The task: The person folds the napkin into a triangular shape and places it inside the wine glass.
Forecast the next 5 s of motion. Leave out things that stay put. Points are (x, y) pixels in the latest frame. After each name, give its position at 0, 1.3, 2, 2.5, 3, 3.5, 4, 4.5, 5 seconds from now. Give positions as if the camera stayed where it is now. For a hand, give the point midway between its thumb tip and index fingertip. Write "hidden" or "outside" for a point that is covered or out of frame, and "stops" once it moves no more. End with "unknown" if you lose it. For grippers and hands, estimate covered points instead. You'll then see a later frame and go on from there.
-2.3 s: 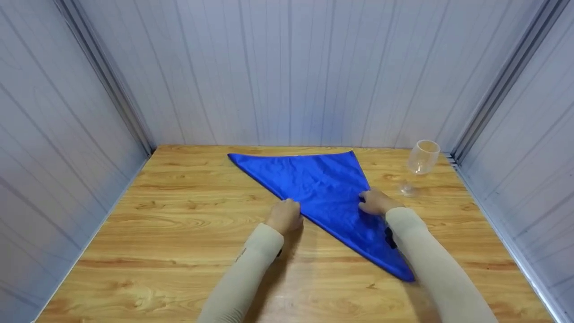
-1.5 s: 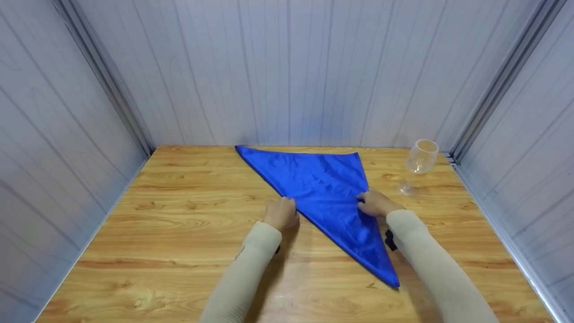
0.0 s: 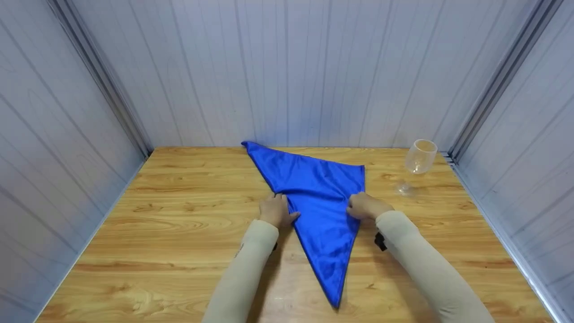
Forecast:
left hand: (288, 205) (287, 203) (286, 201) (286, 201) (289, 211) (292, 217) (291, 219) (289, 215) (289, 213)
right hand: (350, 209) (359, 195) (361, 200) (361, 203) (359, 204) (359, 207) (355, 213) (354, 218) (355, 209)

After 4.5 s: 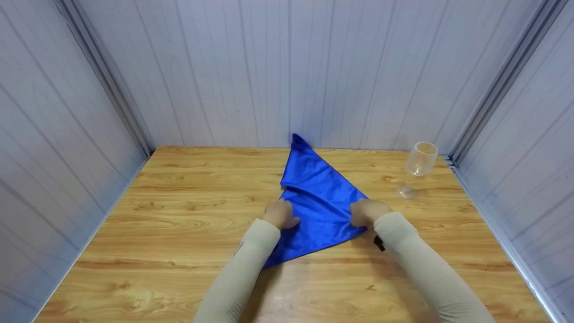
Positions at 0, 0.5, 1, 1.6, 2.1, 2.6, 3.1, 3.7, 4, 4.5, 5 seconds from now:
left hand: (291, 215) (290, 213) (290, 213) (290, 213) (290, 213) (290, 211) (288, 206) (287, 203) stops
right hand: (355, 219) (356, 210) (349, 198) (351, 199) (357, 202) (359, 207) (359, 212) (357, 216) (356, 215) (358, 212) (358, 196)

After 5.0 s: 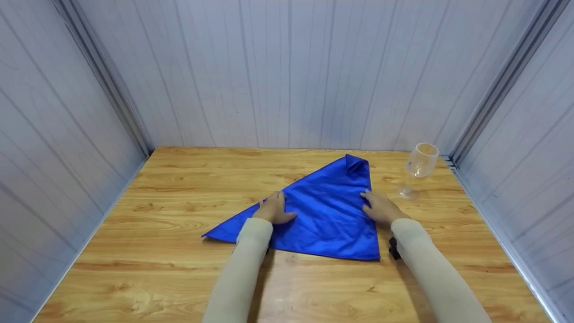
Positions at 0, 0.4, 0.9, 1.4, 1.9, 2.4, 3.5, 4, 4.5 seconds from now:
left hand: (288, 202) (287, 203) (286, 199) (285, 203) (283, 233) (283, 235) (279, 216) stops
right hand: (359, 197) (359, 202) (361, 214) (359, 214) (358, 213) (357, 214) (354, 224) (354, 227) (353, 210)

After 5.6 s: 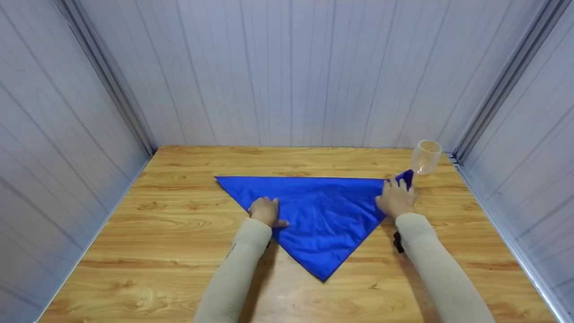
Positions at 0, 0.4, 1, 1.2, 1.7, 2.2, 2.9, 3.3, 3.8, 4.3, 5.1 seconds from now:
left hand: (281, 211) (281, 211) (280, 214) (281, 215) (280, 216) (276, 216) (301, 233) (306, 242) (309, 263) (310, 277) (309, 269)
right hand: (379, 187) (372, 197) (376, 202) (376, 201) (377, 200) (378, 199) (355, 221) (342, 232) (333, 256) (331, 271) (333, 274)

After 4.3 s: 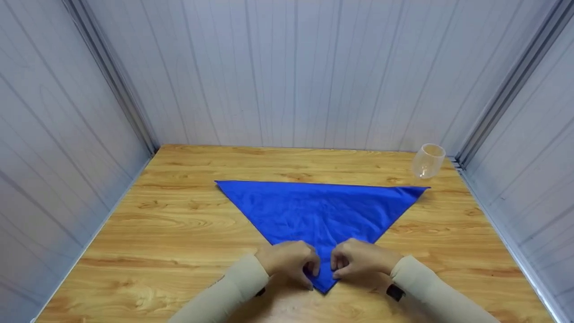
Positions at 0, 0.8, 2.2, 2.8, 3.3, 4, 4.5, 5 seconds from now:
left hand: (310, 280) (310, 271) (313, 269) (314, 274) (313, 268) (312, 263) stops
right hand: (332, 273) (333, 277) (325, 270) (323, 271) (326, 275) (324, 264) (325, 261) (324, 259)

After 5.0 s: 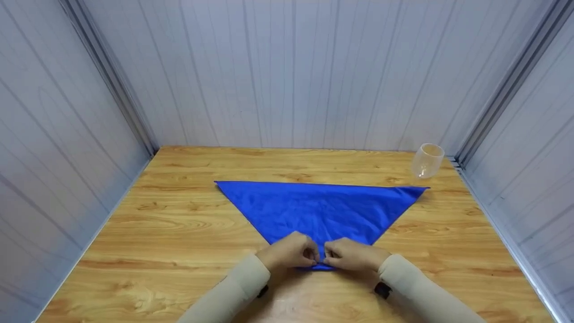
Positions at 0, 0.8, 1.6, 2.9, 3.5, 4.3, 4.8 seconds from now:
left hand: (313, 260) (311, 267) (309, 257) (308, 252) (307, 259) (304, 248) (306, 245)
right hand: (323, 260) (324, 259) (326, 257) (329, 251) stops

